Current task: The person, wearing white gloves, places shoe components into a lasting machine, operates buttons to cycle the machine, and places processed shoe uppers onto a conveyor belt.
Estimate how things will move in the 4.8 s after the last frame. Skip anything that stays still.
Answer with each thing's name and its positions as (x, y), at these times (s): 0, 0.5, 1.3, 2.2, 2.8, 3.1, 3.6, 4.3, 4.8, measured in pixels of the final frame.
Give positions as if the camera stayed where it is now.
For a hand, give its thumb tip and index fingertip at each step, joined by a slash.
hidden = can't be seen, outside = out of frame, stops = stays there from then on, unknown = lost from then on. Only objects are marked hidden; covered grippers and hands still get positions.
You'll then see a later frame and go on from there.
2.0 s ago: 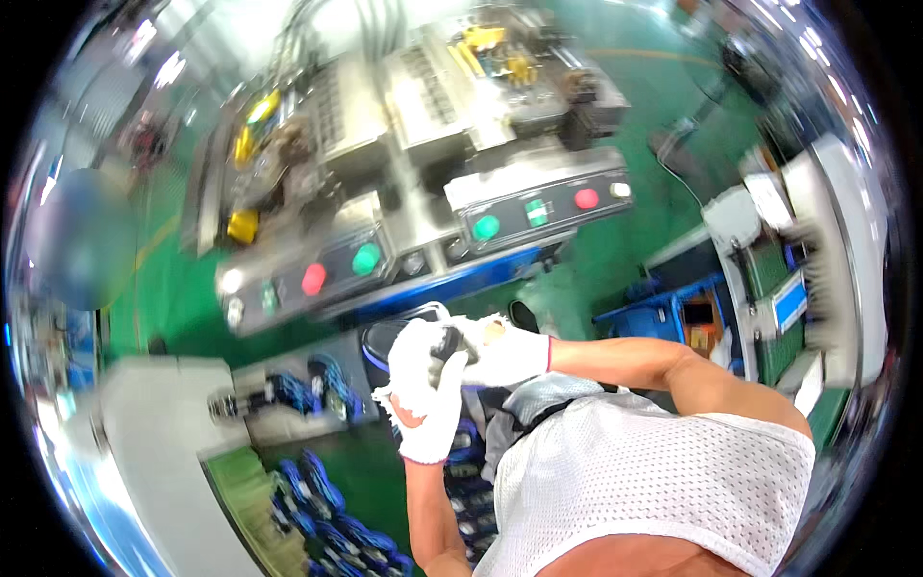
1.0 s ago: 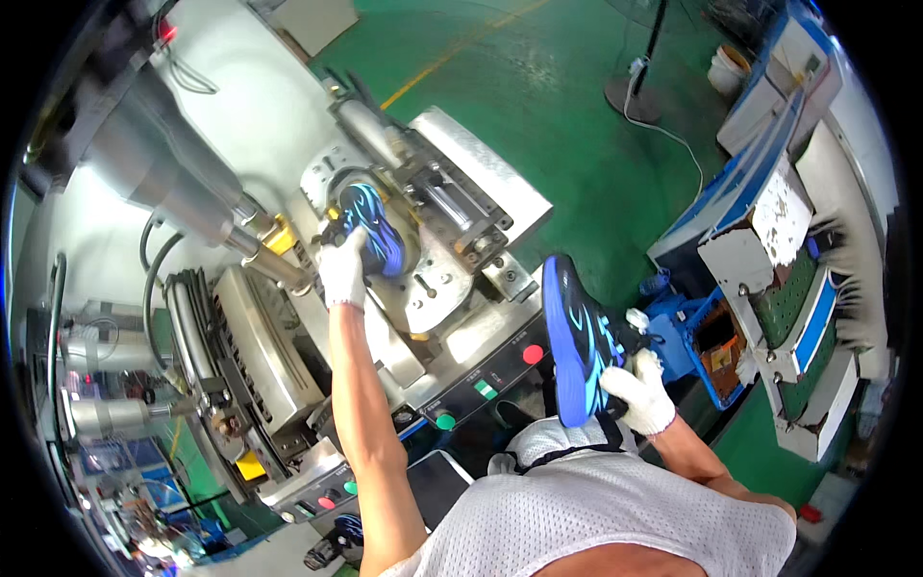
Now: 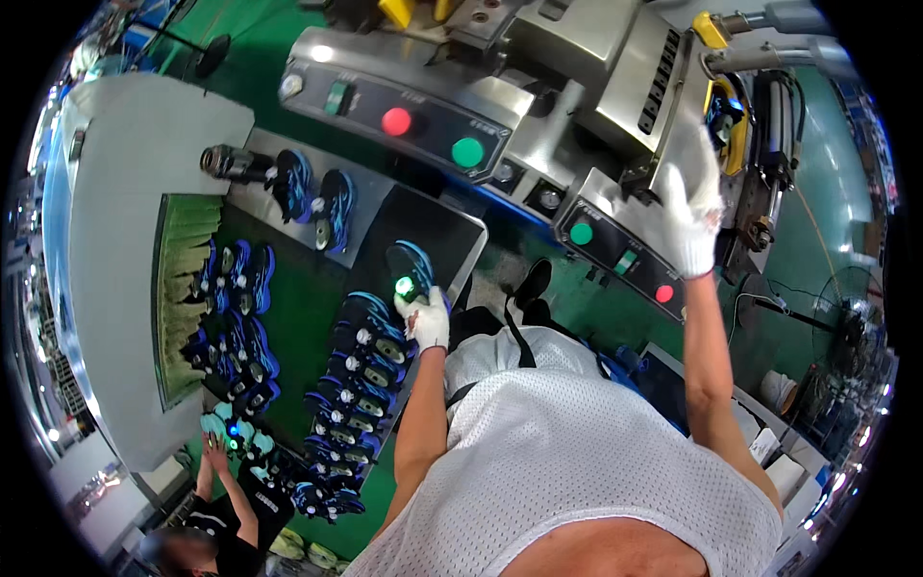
black and blue sneaker: (411, 277) (412, 270) (631, 450) (652, 532) hidden hidden hidden hidden hidden
black and blue sneaker: (371, 314) (378, 314) (609, 402) (660, 517) (660, 517) (660, 517) (660, 517) (660, 517) hidden
black and blue sneaker: (369, 342) (369, 342) (369, 342) (369, 342) (369, 342) (370, 340) (574, 361) (728, 468) hidden
black and blue sneaker: (362, 369) (362, 369) (362, 369) (362, 369) (362, 369) (346, 369) (531, 379) (712, 468) hidden
left hand: (434, 290)/(400, 295) (393, 322)/(367, 309) (591, 434)/(604, 436) (635, 508)/(657, 501) (321, 381)/(303, 373) (356, 373)/(329, 362) (513, 400)/(533, 377) (695, 488)/(716, 474) (433, 305)/(427, 303)
right hand: (656, 165)/(689, 131) (420, 305)/(430, 263) (613, 471)/(623, 463) (663, 538)/(672, 533) (400, 376)/(404, 340) (362, 353)/(372, 320) (585, 405)/(609, 393) (733, 486)/(731, 491) (600, 364)/(612, 348)

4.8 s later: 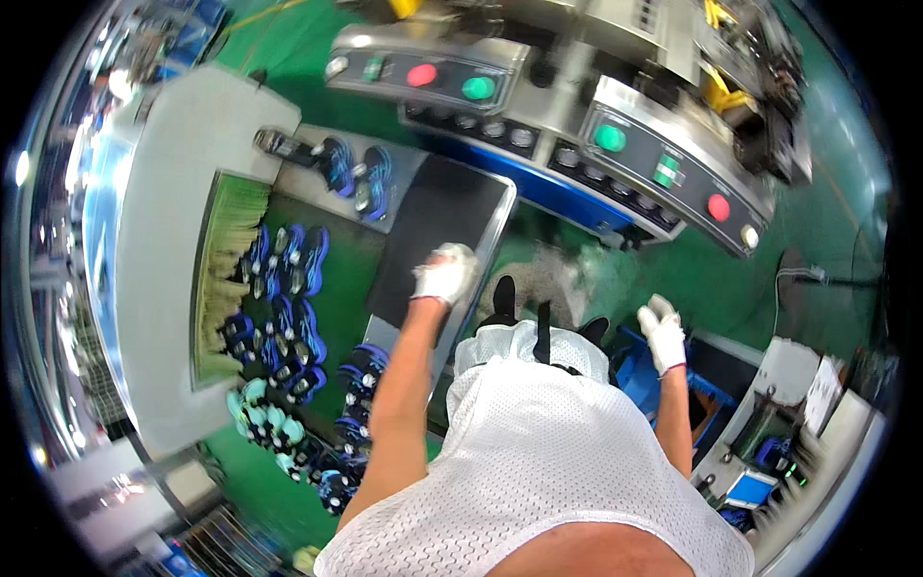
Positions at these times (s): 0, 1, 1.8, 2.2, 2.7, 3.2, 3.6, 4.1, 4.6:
black and blue sneaker: hidden (378, 267) (649, 75) (561, 31) outside outside outside hidden hidden
black and blue sneaker: hidden hidden outside outside (398, 243) (412, 273) stops
black and blue sneaker: hidden hidden hidden hidden hidden (297, 397) (296, 397) (288, 385) (512, 188)
left hand: (465, 267)/(460, 269) (366, 267)/(356, 235) (455, 0)/outside outside (407, 256)/(383, 252) (439, 276)/(412, 283) (317, 390)/(304, 405) (316, 381)/(311, 386) (493, 170)/(484, 102)
right hand: (642, 312)/(652, 298) (414, 252)/(408, 257) (665, 106)/(630, 92) (561, 35)/(558, 39) (492, 2)/(500, 4) (425, 6)/outside (524, 126)/(514, 78) (395, 309)/(394, 259) (510, 225)/(540, 214)

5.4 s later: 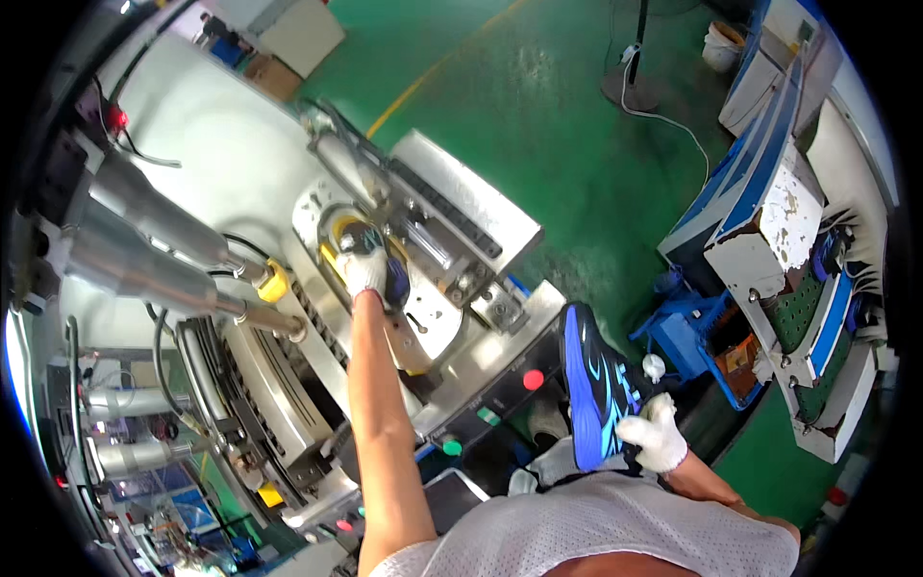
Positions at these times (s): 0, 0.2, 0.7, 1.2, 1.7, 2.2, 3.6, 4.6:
black and blue sneaker: (369, 257) (355, 263) (452, 514) (459, 520) (469, 508) (543, 519) (828, 335) hidden
black and blue sneaker: (482, 544) (482, 544) (482, 544) (482, 544) (478, 535) (511, 507) hidden hidden
black and blue sneaker: (601, 387) (561, 363) (371, 220) (336, 336) hidden hidden hidden hidden
black and blue sneaker: outside outside outside outside outside outside outside (455, 541)
left hand: (379, 249)/(352, 255) (345, 277)/(338, 276) (470, 526)/(440, 520) (495, 502)/(474, 513) (500, 527)/(481, 540) (531, 517)/(498, 506) outside outside
right hand: (617, 423)/(605, 378) (583, 402)/(586, 374) (371, 238)/(388, 230) (418, 397)/(380, 376) (503, 507)/(497, 483) (549, 512)/(584, 483) (608, 407)/(616, 376) outside/(422, 574)

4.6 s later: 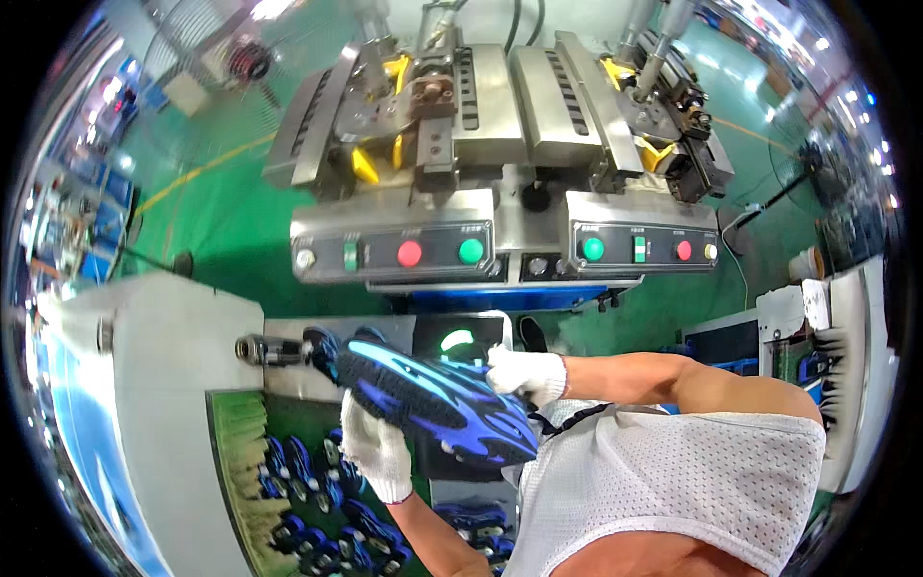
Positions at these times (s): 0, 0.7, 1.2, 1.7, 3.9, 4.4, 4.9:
black and blue sneaker: hidden hidden hidden (392, 75) (458, 428) (458, 484) (470, 476)
black and blue sneaker: (437, 401) (554, 209) (574, 210) (556, 225) (406, 120) (388, 123) (379, 137)
left hand: (391, 402)/(360, 380) (436, 290)/(417, 268) (487, 344)/(468, 328) (466, 336)/(448, 322) (477, 436)/(447, 447) (474, 475)/(459, 491) (399, 563)/(392, 571)
right hand: (480, 388)/(452, 383) (612, 199)/(557, 183) (623, 211)/(565, 200) (594, 234)/(558, 231) (412, 136)/(411, 134) (380, 152)/(383, 127) (498, 291)/(476, 241)

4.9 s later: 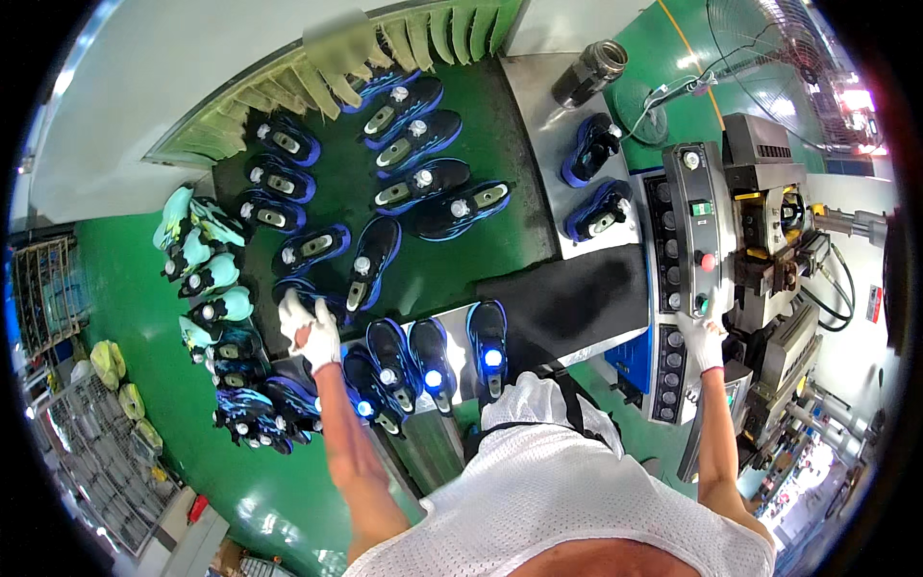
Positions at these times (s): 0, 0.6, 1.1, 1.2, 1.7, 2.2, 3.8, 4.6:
black and blue sneaker: (489, 346) hidden hidden hidden hidden hidden (588, 339) outside
black and blue sneaker: hidden hidden (773, 409) (773, 409) (766, 379) (731, 398) (615, 365) outside
black and blue sneaker: (309, 301) (566, 290) (741, 463) (735, 476) (707, 485) (774, 378) hidden hidden
left hand: (313, 302)/(293, 296) (575, 315)/(568, 307) (772, 410)/(793, 401) (767, 407)/(784, 394) (764, 371)/(766, 354) (711, 388)/(725, 359) (578, 357)/(591, 324) (593, 575)/(611, 574)
right hand: (675, 319)/(709, 291) (538, 361)/(558, 319) (720, 474)/(723, 453) (717, 482)/(720, 465) (697, 494)/(694, 481) (768, 371)/(761, 373) (606, 383)/(589, 385) outside

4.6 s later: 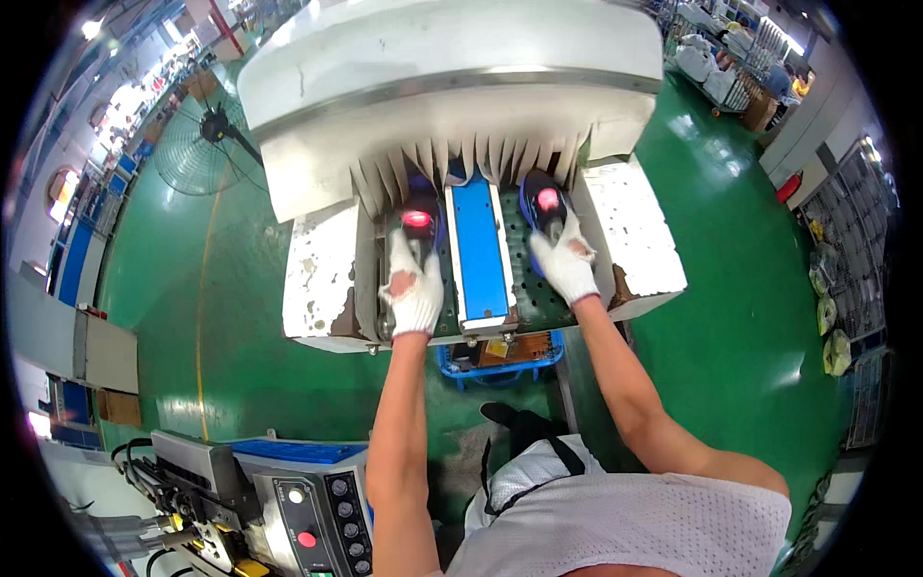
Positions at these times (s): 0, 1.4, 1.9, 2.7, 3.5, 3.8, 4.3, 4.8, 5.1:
left hand: (423, 261)/(381, 238) outside outside outside outside outside outside outside outside
right hand: (527, 236)/(561, 207) outside outside outside outside outside outside outside outside

